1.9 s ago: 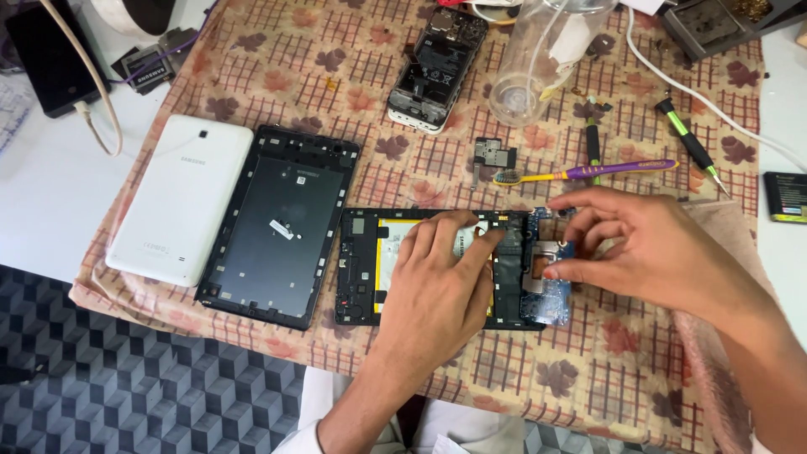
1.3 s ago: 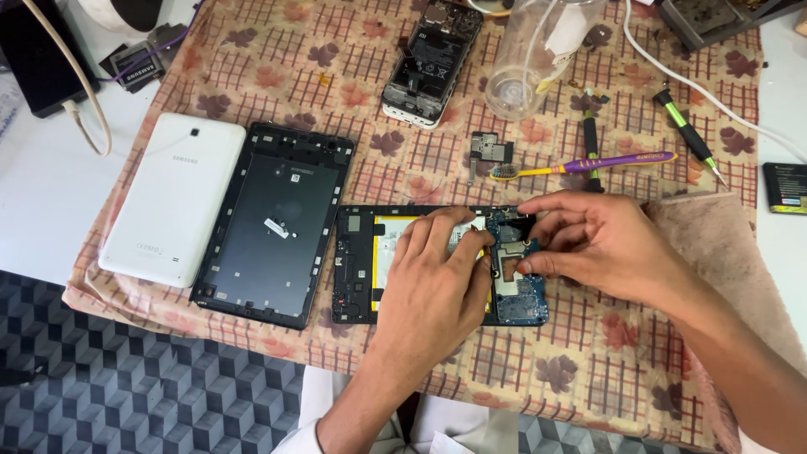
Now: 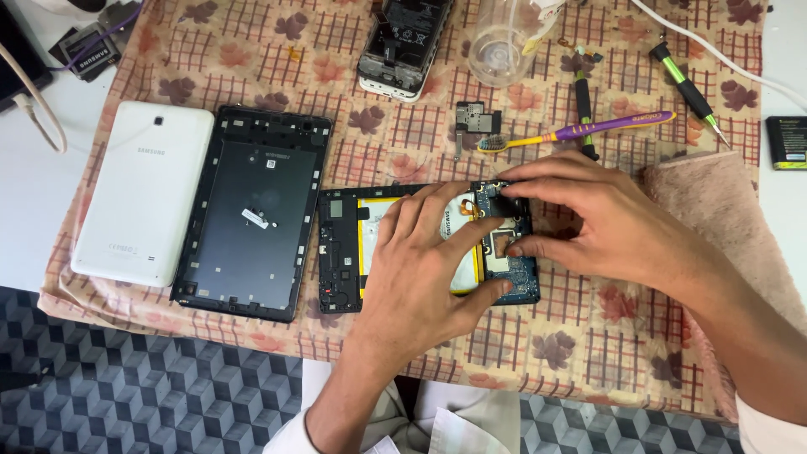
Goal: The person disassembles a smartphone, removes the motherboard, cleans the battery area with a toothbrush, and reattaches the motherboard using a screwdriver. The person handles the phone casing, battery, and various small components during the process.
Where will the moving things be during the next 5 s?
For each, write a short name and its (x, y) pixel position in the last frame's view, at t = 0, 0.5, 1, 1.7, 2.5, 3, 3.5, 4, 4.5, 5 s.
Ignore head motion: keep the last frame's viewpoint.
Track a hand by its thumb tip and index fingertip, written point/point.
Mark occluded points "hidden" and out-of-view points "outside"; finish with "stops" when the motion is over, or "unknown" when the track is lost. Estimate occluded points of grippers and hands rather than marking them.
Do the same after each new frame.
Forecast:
left hand: (502, 289)/(496, 220) (490, 279)/(467, 190) (471, 284)/(474, 197) (490, 272)/(489, 219) (487, 257)/(475, 197) (490, 251)/(474, 199) (499, 252)/(479, 215) (505, 180)/(501, 172) (509, 179)/(493, 175) (501, 178)/(490, 175)
right hand: (520, 256)/(509, 198) (525, 262)/(509, 201) (525, 260)/(507, 193) (524, 246)/(502, 198) (516, 232)/(495, 197) (579, 204)/(527, 196) (576, 202)/(522, 182) (582, 205)/(533, 204) (574, 190)/(535, 176) (587, 150)/(569, 123)

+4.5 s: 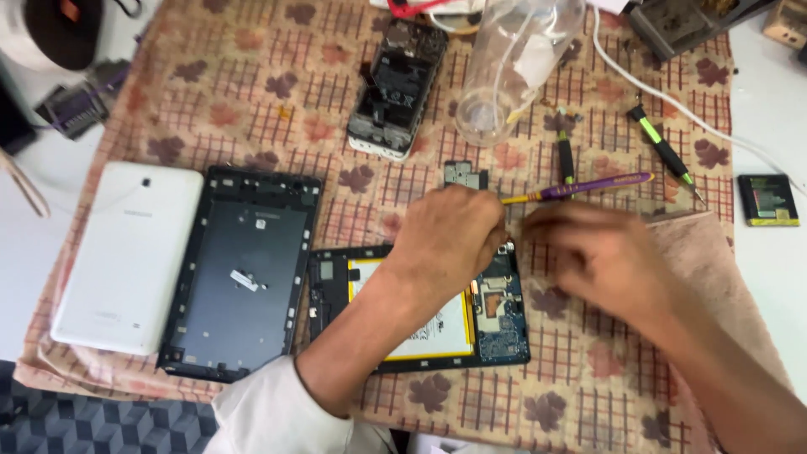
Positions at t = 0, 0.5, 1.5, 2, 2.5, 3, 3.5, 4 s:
black and green screwdriver: (565, 158) (565, 158) (583, 150) (604, 193) (575, 223) (557, 232) (569, 219) (548, 226)
purple and yellow toothbrush: (561, 190) (552, 186) (546, 208) (538, 197) stops
left hand: (498, 231)/(482, 226) (490, 231)/(480, 228) (478, 233)/(477, 234) (473, 229)/(474, 224) (487, 281)/(467, 235) (489, 272)/(487, 230) (468, 231)/(472, 225) (470, 225)/(471, 216)
right hand: (561, 240)/(523, 227) (572, 205)/(555, 180) (591, 167)/(596, 155) (620, 161)/(613, 188) (548, 242)/(589, 201) (525, 256)/(550, 220) (557, 223)/(598, 187) (541, 225)/(570, 206)

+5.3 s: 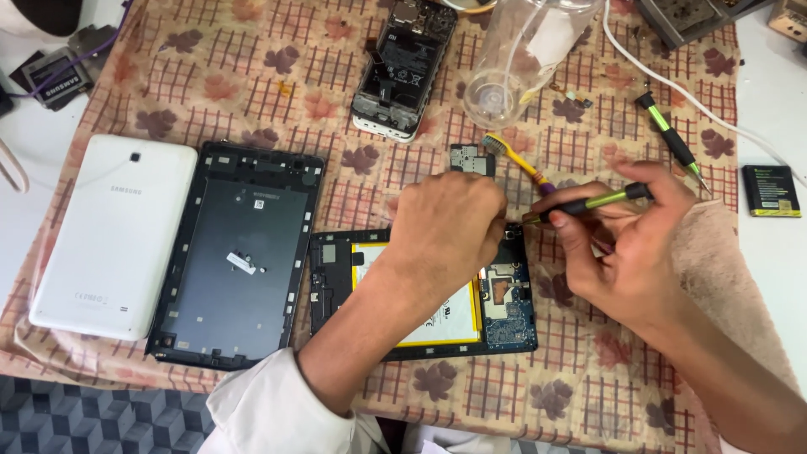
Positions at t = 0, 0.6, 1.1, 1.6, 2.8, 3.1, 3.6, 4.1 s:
black and green screwdriver: (580, 206) (577, 211) (586, 213) (584, 218) (579, 218) (562, 226) (559, 245) (560, 251)
left hand: (492, 219)/(481, 223) (496, 225)/(485, 225) (501, 223)/(484, 222) (496, 224)/(488, 225) (462, 224)/(482, 217) (470, 222)/(481, 212) (474, 223)/(480, 218) (489, 239)/(484, 222)
right hand: (564, 213)/(615, 177) (562, 221)/(609, 186) (567, 218)/(623, 184) (564, 222)/(616, 189) (547, 217)/(616, 187) (542, 233)/(591, 217) (542, 246)/(592, 236) (542, 256)/(594, 243)

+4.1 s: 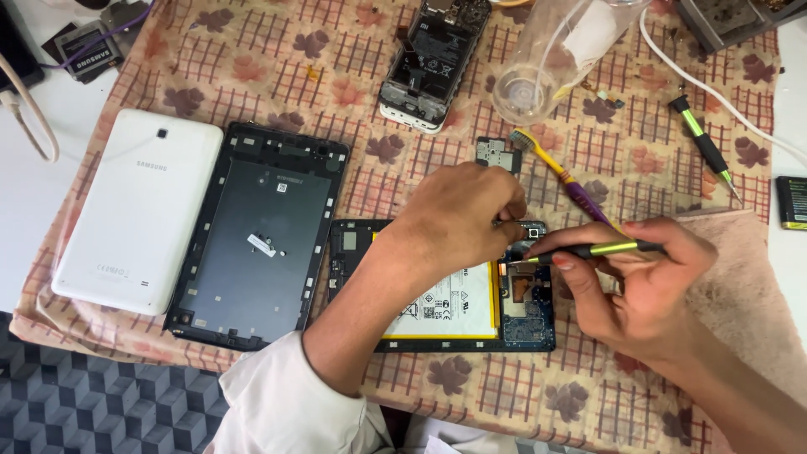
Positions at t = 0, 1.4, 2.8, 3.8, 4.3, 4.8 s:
black and green screwdriver: (589, 251) (565, 271) (566, 277) (567, 303) (555, 314) (565, 292)
left hand: (514, 235)/(509, 217) (506, 270)/(522, 219) (509, 270)/(520, 226) (508, 263)/(528, 224) (518, 287)/(525, 225) (512, 321)/(538, 215)
right hand: (568, 255)/(627, 244) (523, 286)/(591, 242) (528, 301)/(587, 259) (539, 326)/(575, 271) (538, 342)/(547, 289) (536, 317)/(549, 265)

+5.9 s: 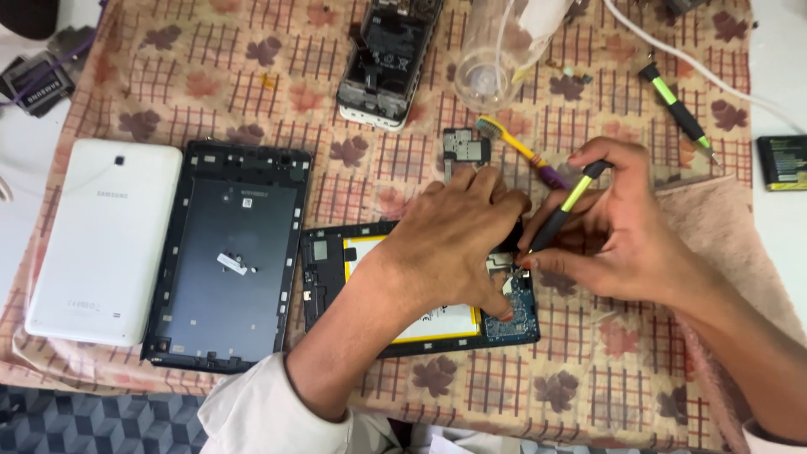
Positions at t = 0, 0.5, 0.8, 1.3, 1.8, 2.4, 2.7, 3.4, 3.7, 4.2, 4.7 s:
black and green screwdriver: (561, 213) (563, 212) (582, 200) (576, 208) (582, 198) (580, 197) (580, 197) (623, 176) (616, 179) (611, 181) (610, 182)
left hand: (493, 316)/(507, 223) (494, 320)/(503, 229) (499, 296)/(511, 224) (497, 276)/(513, 221) (493, 277)/(513, 211) (492, 278)/(508, 222) (494, 277)/(509, 215) (511, 260)/(509, 220) (514, 261)/(514, 213) (518, 263)/(511, 221) (508, 230)/(509, 220)
right hand: (536, 242)/(570, 158) (536, 245)/(568, 157) (553, 231)/(598, 129) (545, 237)/(591, 153) (554, 229)/(598, 139) (548, 226)/(601, 134) (553, 222)/(606, 132) (588, 202)/(666, 115) (583, 205)/(654, 115) (575, 211)/(641, 120) (574, 211)/(641, 120)

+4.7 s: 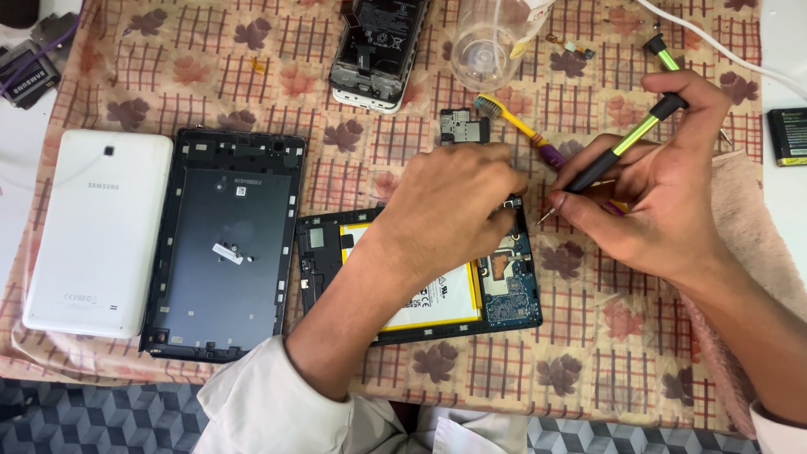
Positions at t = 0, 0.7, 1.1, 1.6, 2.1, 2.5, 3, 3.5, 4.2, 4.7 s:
black and green screwdriver: (610, 158) (606, 158) (602, 160) (559, 186) stops
left hand: (503, 211)/(504, 200) (513, 255)/(508, 193) (504, 245)/(509, 229) (522, 304)/(514, 264) (519, 297)/(517, 266) (520, 300)/(520, 281) (495, 282)/(505, 261) (492, 285)/(506, 268) (495, 285)/(504, 269) (499, 282)/(507, 265)
right hand: (573, 190)/(642, 90) (568, 195)/(633, 93) (572, 196)/(630, 94) (542, 225)/(567, 118) (537, 226)/(563, 118) stops

